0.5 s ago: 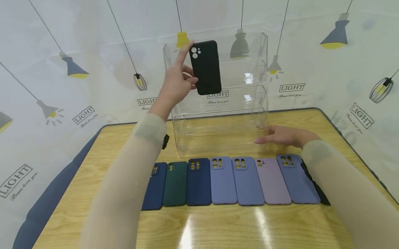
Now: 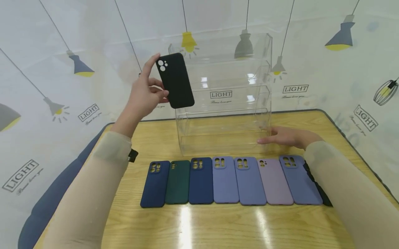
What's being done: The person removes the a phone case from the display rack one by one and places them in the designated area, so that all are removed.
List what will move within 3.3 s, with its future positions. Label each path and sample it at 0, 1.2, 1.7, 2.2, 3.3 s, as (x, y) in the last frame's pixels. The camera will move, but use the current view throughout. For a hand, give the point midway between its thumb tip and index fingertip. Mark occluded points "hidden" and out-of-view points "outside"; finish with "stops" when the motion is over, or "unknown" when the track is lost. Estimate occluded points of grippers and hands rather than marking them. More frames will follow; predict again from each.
black phone case: (176, 81) (138, 144) (132, 174) (131, 185) (133, 187)
left hand: (166, 76) (134, 134) (131, 162) (130, 171) (136, 173)

